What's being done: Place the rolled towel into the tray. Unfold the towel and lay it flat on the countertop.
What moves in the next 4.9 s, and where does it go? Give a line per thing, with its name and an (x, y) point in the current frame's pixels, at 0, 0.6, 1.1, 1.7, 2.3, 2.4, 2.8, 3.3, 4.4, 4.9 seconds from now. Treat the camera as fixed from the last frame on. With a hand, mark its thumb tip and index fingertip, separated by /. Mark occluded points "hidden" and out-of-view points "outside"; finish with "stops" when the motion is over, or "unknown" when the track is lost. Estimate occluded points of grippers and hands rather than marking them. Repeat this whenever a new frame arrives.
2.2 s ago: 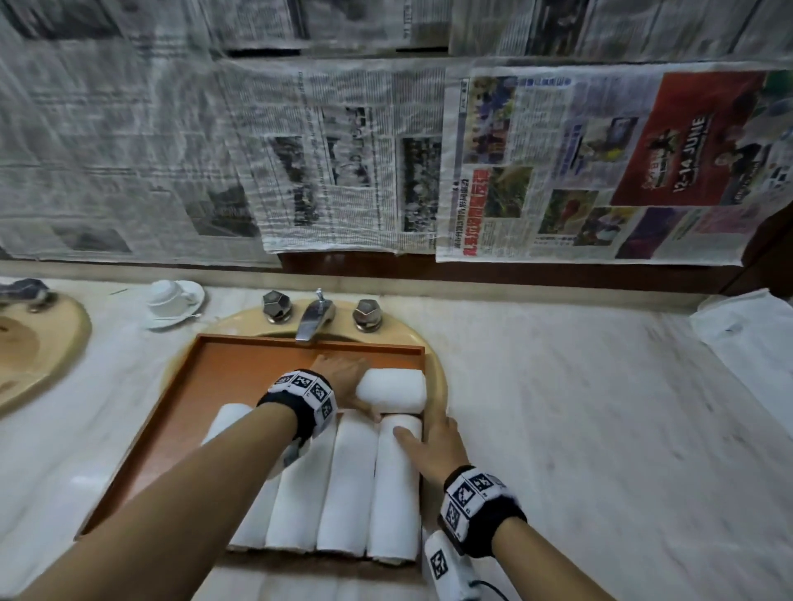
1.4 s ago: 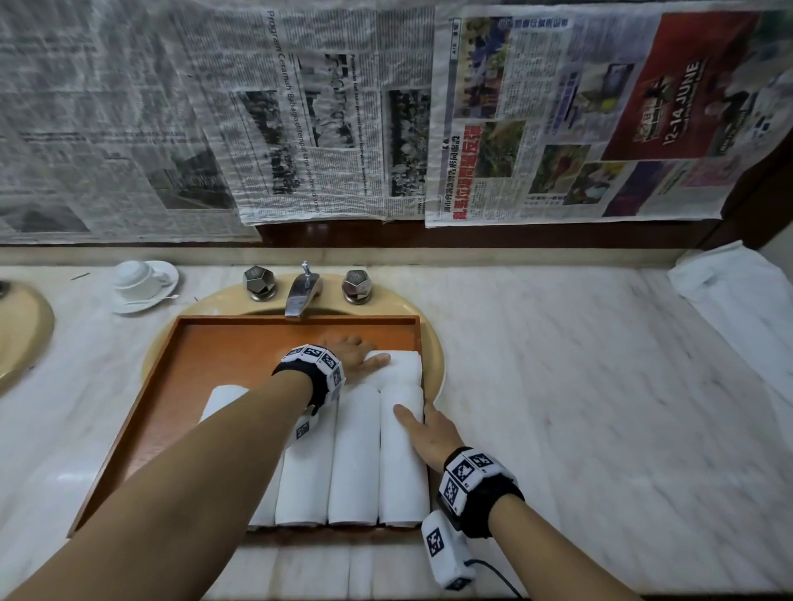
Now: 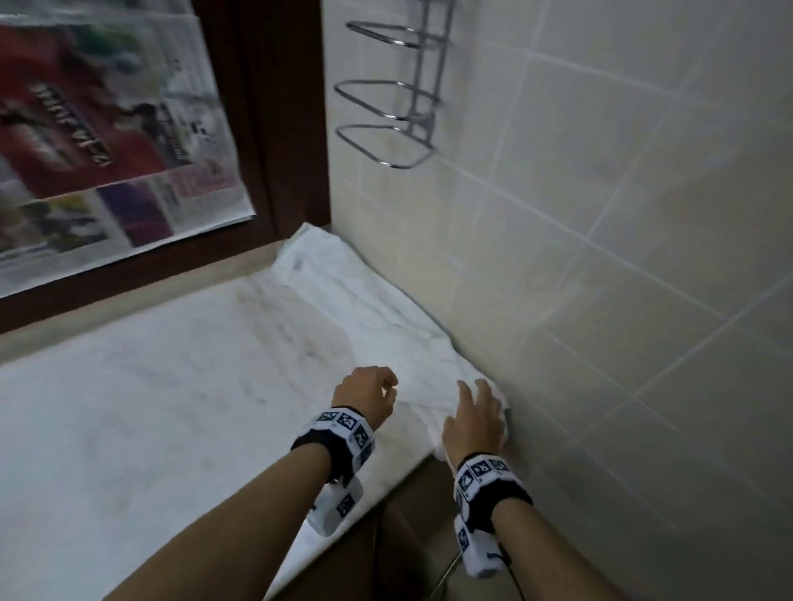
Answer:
white hand towel: (390, 341) (409, 340) (421, 349) outside outside outside outside outside (152, 492) (176, 478)
left hand: (393, 386)/(398, 381) (455, 374)/(471, 367) (355, 202)/(360, 201) unknown
right hand: (452, 415)/(460, 384) (483, 379)/(478, 374) (402, 208)/(398, 209) outside unknown

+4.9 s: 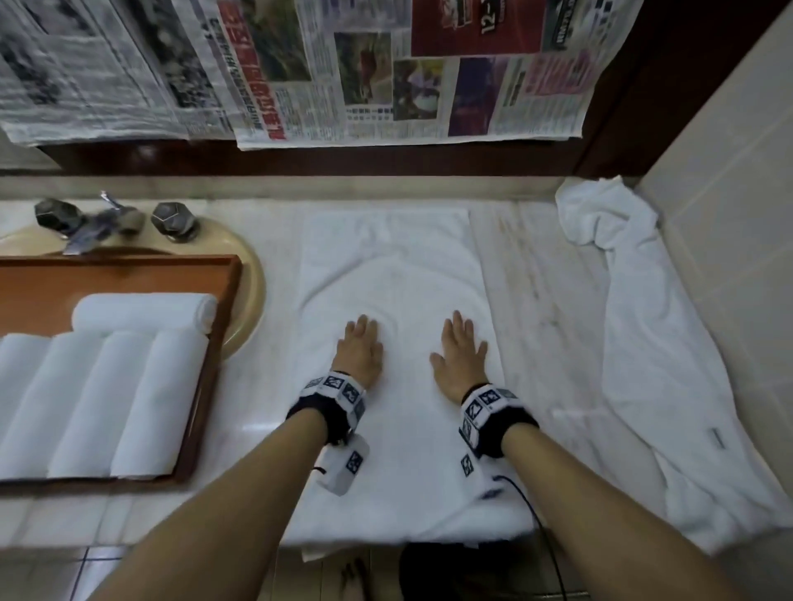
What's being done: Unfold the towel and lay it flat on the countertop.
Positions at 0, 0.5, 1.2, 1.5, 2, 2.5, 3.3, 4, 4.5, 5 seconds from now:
white hand towel: (399, 372) (397, 367) (394, 371) (394, 373) (394, 374) (392, 374) (397, 358) (402, 346) (407, 332) (401, 324)
left hand: (381, 345)/(373, 321) (385, 400)/(372, 365) (350, 432)/(333, 395) (386, 461)/(378, 418) (327, 455)/(313, 414) (322, 394)/(298, 371) (345, 311)/(335, 292) (351, 266)/(329, 258) (384, 244)/(360, 231) (367, 233)/(354, 222)
right hand: (425, 360)/(438, 325) (412, 412)/(418, 372) (447, 438)/(467, 399) (401, 468)/(401, 427) (474, 453)/(496, 418) (459, 393)/(486, 366) (434, 332)/(447, 300) (440, 280)/(455, 255) (430, 257)/(443, 235) (432, 247)/(439, 225)

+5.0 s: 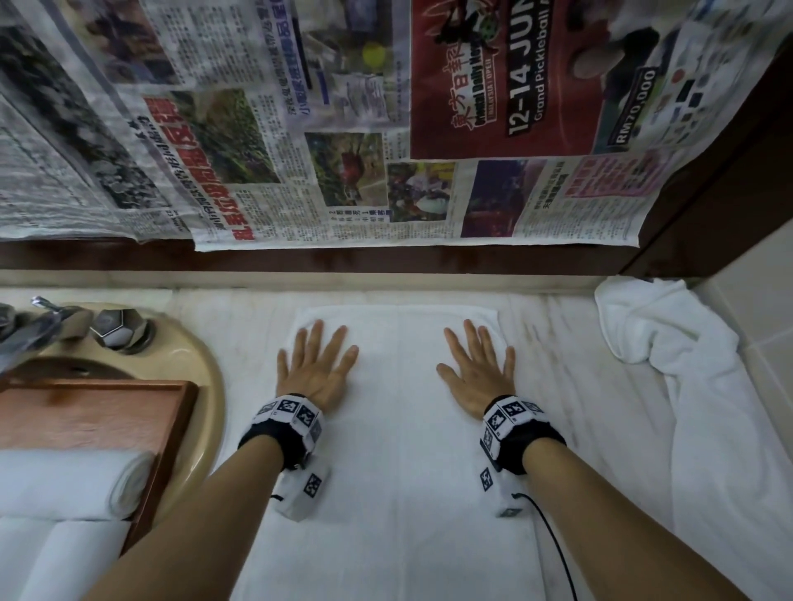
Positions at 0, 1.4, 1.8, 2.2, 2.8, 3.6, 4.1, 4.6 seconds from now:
white hand towel: (396, 471) (398, 473) (394, 530) (392, 560) (390, 584) (394, 554) (396, 487) (398, 491)
left hand: (356, 348)/(343, 326) (369, 372)/(360, 342) (334, 480)/(320, 436) (328, 576)/(317, 516) outside (374, 548)/(372, 496) (350, 406)/(337, 374) (339, 403)/(319, 365)
right hand: (439, 363)/(449, 330) (425, 387)/(433, 344) (439, 508)/(457, 451) (435, 594)/(451, 525) outside (401, 550)/(405, 492) (428, 398)/(427, 362) (497, 323)/(491, 307)

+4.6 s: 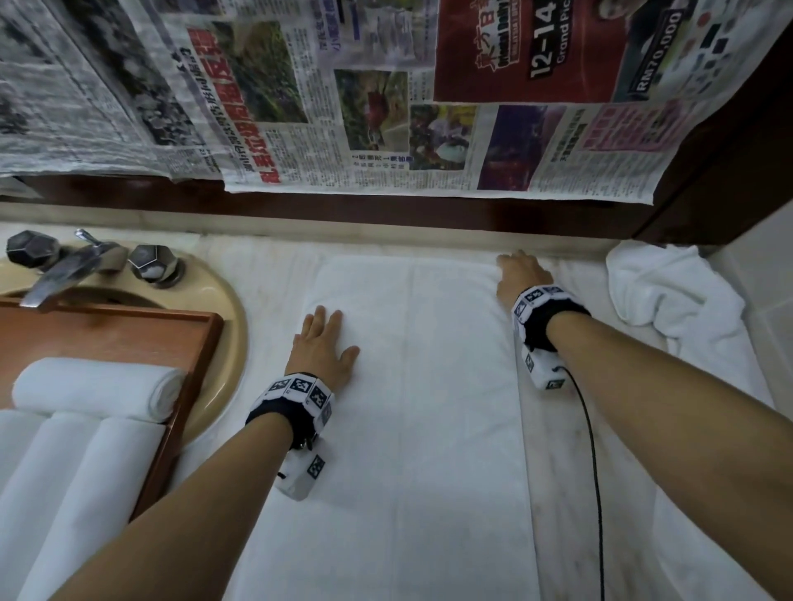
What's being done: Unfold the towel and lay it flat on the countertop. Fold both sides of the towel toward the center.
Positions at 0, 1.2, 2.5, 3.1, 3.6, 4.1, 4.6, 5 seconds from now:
white hand towel: (403, 427) (352, 448) (342, 421) (333, 421) (343, 426) (333, 472) (324, 485) (318, 498)
left hand: (352, 345)/(334, 310) (371, 345)/(355, 366) (288, 352)/(290, 369) (287, 355)/(292, 375) (293, 355)/(289, 373) (301, 356)/(290, 366) (338, 573)/(363, 567) outside
right hand: (507, 281)/(502, 267) (399, 241)/(391, 241) (344, 255)/(347, 249) (323, 348)/(306, 316) (336, 305)/(337, 271) (364, 443)/(362, 405) (373, 522)/(370, 468) (361, 589)/(375, 471)

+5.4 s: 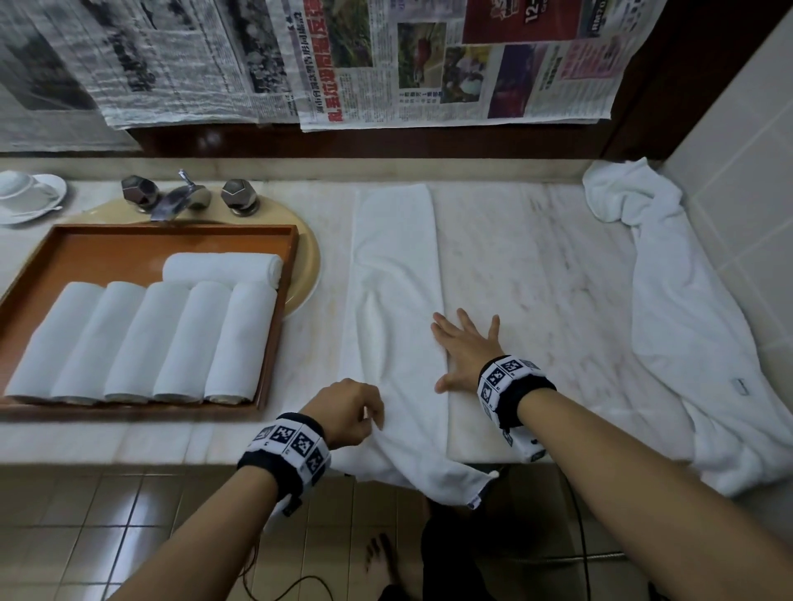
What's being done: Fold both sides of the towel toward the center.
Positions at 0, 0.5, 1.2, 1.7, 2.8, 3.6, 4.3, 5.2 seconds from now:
white hand towel: (396, 335) (394, 344) (391, 343) (390, 342) (390, 339) (390, 330) (393, 338) (394, 318)
left hand: (365, 422)/(382, 427) (344, 451)/(359, 463) (349, 433)/(336, 431) (336, 433)/(334, 441) (341, 433)/(339, 444) (340, 426)/(338, 437) (344, 377)/(342, 388) (400, 268)/(379, 257)
right hand: (434, 388)/(433, 326) (436, 389)/(434, 333) (437, 411)/(458, 411) (444, 434)/(452, 439) (343, 375)/(339, 380) (346, 349)/(338, 356) (346, 319)/(341, 327) (418, 293)/(411, 271)

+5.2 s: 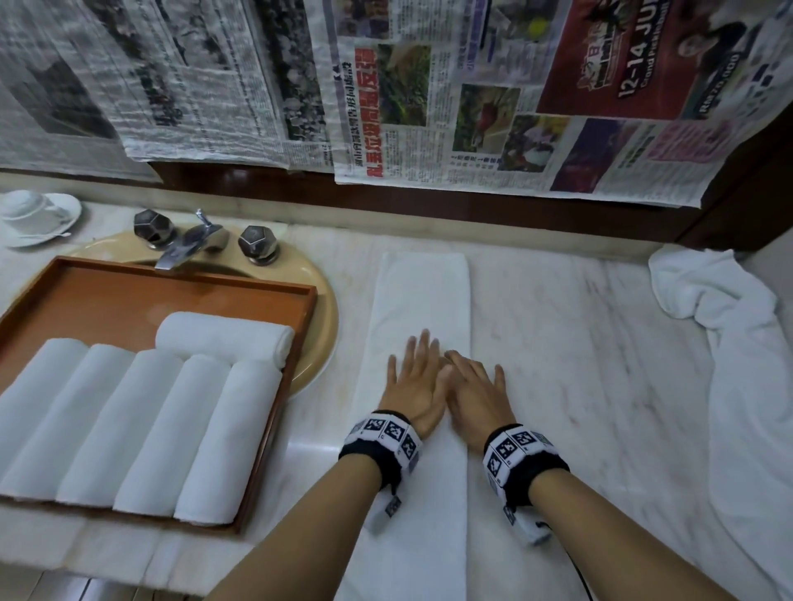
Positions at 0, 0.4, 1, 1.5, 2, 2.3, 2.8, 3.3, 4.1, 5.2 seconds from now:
white hand towel: (415, 415) (418, 406) (431, 379) (435, 387) (427, 418) (425, 435) (425, 439) (429, 397) (429, 417) (426, 432)
left hand: (429, 360)/(406, 337) (425, 327)/(411, 307) (421, 343)/(414, 309) (429, 347)/(433, 312) (381, 420)/(371, 382) (411, 490)/(409, 441) (388, 506)/(388, 455) (392, 424)/(393, 383) (372, 523)/(376, 474) (326, 539)/(343, 522)
right hand: (447, 386)/(441, 356) (440, 383)/(442, 349) (452, 346)/(466, 316) (448, 358)/(454, 323) (472, 438)/(492, 402) (431, 504)/(446, 453) (438, 525)/(451, 471) (448, 439)/(454, 394) (455, 536)/(469, 483) (431, 591)/(417, 580)

